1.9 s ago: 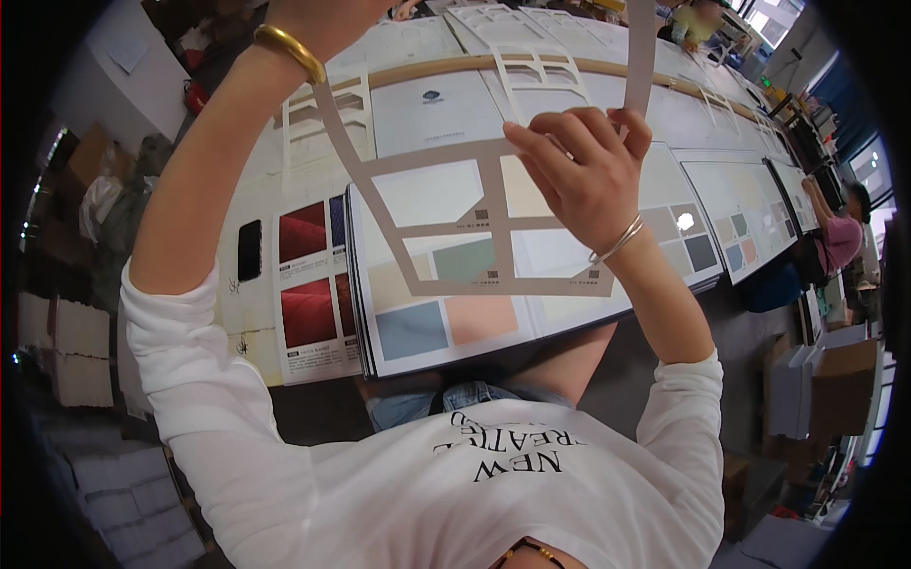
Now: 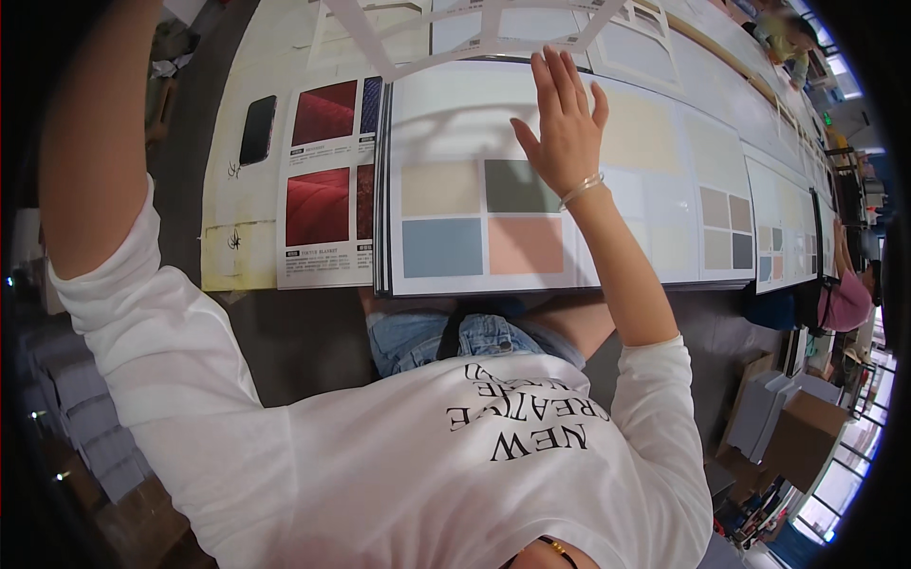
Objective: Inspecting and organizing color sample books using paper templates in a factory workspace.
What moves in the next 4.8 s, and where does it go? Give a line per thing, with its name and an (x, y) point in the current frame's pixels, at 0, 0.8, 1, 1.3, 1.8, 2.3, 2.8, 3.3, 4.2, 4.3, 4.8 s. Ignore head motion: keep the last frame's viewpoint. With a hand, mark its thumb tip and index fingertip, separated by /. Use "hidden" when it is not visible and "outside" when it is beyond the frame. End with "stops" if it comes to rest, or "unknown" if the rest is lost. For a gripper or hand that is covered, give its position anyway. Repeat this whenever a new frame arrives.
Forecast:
white paper window template: hidden (497, 76) (496, 118) (504, 137) (505, 139) (491, 146) stops
right hand: (518, 117)/(533, 56) (534, 251)/(528, 218) (531, 289)/(531, 268) (532, 298)/(526, 282) (537, 293)/(526, 273) (525, 296)/(511, 282) stops

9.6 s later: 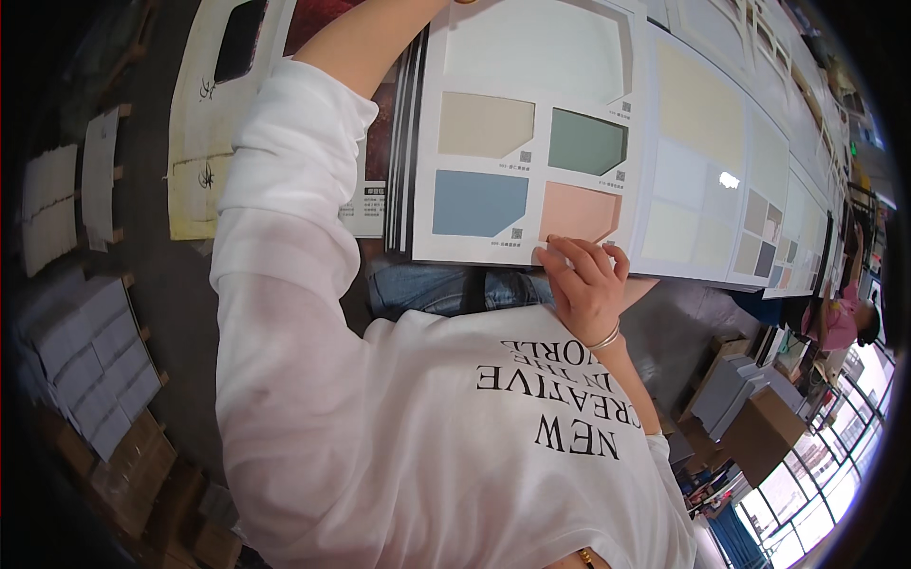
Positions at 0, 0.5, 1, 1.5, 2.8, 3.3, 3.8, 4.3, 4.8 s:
white paper window template: (538, 97) (537, 99) (538, 97) (534, 98) (507, 111) (503, 107) (504, 108) (502, 103) (514, 96)
right hand: (559, 270)/(545, 250) (558, 270)/(546, 253) (557, 268)/(545, 251) (556, 270)/(544, 254) (535, 37)/(576, 5) (558, 32)/(601, 5) (482, 17)/outside (593, 113)/(606, 64) (547, 304)/(567, 237)

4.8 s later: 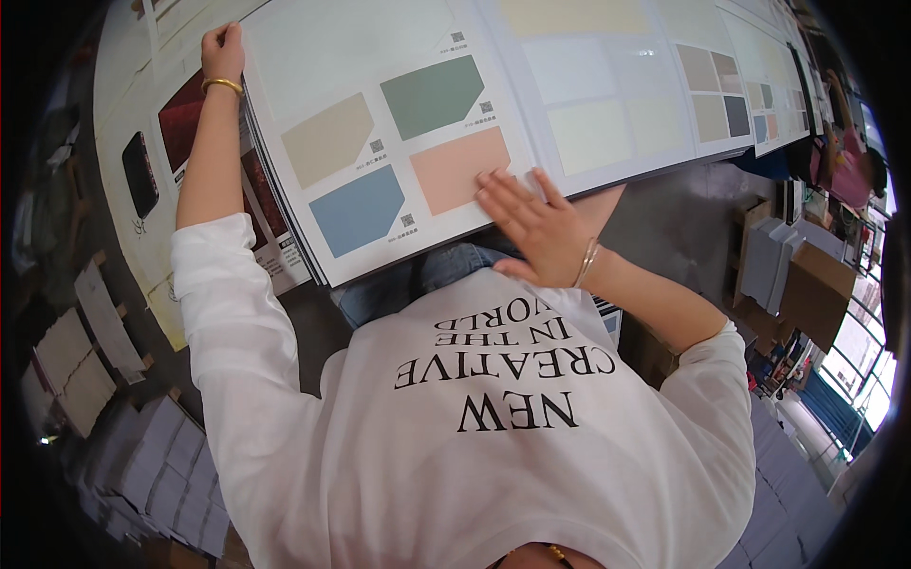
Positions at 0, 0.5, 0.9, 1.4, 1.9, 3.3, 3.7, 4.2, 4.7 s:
white paper window template: (370, 85) (372, 82) (378, 88) (384, 96) (380, 91) (377, 81) (342, 90) (334, 90) (294, 120)
tri-fold color sample board: (587, 43) (587, 43) (587, 43) (587, 43) (587, 43) (595, 46) (600, 62) (588, 60) (549, 63)
left hand: (236, 22)/(230, 27) (237, 22)/(232, 26) (240, 26)/(237, 28) (249, 27)/(246, 29) (247, 26)/(245, 28) (248, 16)/(244, 23) (233, 21)/(229, 28) (229, 19)/(227, 25) (194, 49)/(194, 61)
right hand: (492, 268)/(480, 193) (375, 317)/(331, 277) (518, 212)/(503, 145) (340, 163)/(336, 79) (265, 143)/(249, 94) (401, 296)/(362, 250) (344, 309)/(296, 275) (487, 274)/(453, 245) (557, 224)/(543, 167)

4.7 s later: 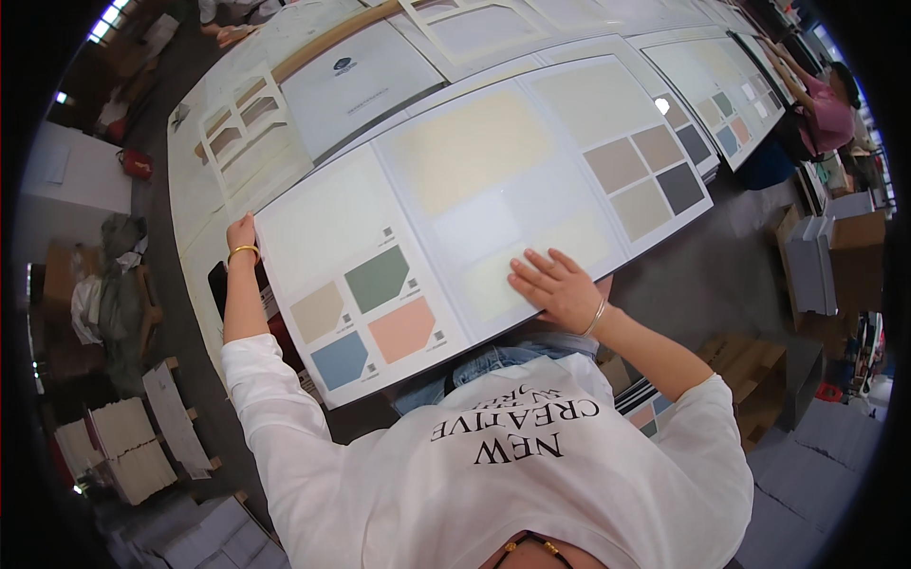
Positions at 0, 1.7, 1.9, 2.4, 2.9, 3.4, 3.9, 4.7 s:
white paper window template: (337, 267) (285, 300) stops
tri-fold color sample board: (491, 192) (459, 209) stops
white paper window template: (470, 17) (475, 3) outside outside outside outside outside outside
left hand: (250, 210)/(252, 218) (391, 17)/(397, 24) (406, 12)/(413, 13) outside outside outside (257, 43)/(291, 17) (277, 95)/(302, 66)
right hand: (542, 317)/(509, 275) (541, 297)/(549, 252) (545, 293)/(553, 247) (541, 285)/(549, 238) (561, 80)/(565, 62) (490, 4)/outside outside (480, 10)/outside

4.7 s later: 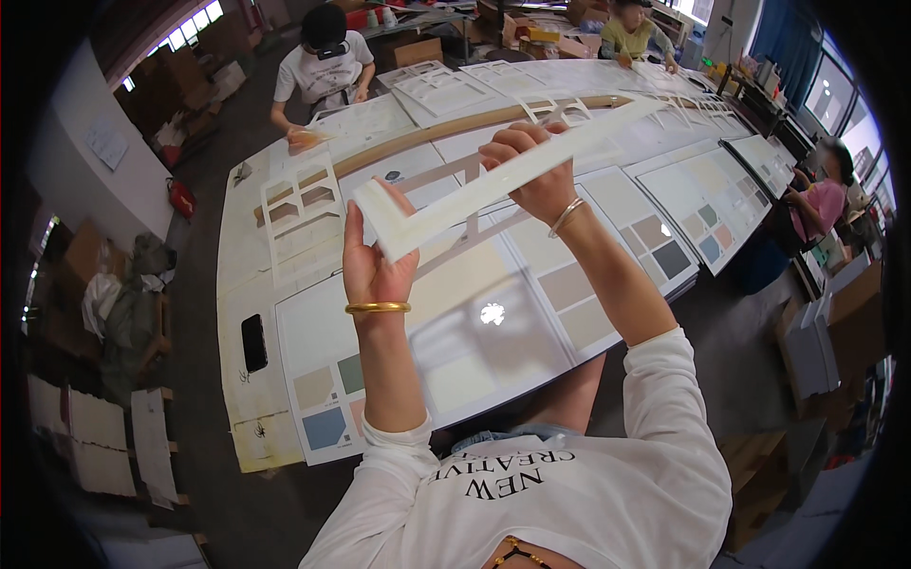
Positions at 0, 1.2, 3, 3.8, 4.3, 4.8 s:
white paper window template: (477, 164) (503, 252) (452, 314) (452, 299) (457, 301) (460, 300)
left hand: (350, 198)/(369, 183) (469, 137)/(457, 120) unknown
right hand: (488, 160)/(486, 151) (530, 248)/(528, 247) (497, 378)/(489, 364) (512, 405)/(503, 388) (517, 401)/(506, 384) (518, 400)/(507, 384)

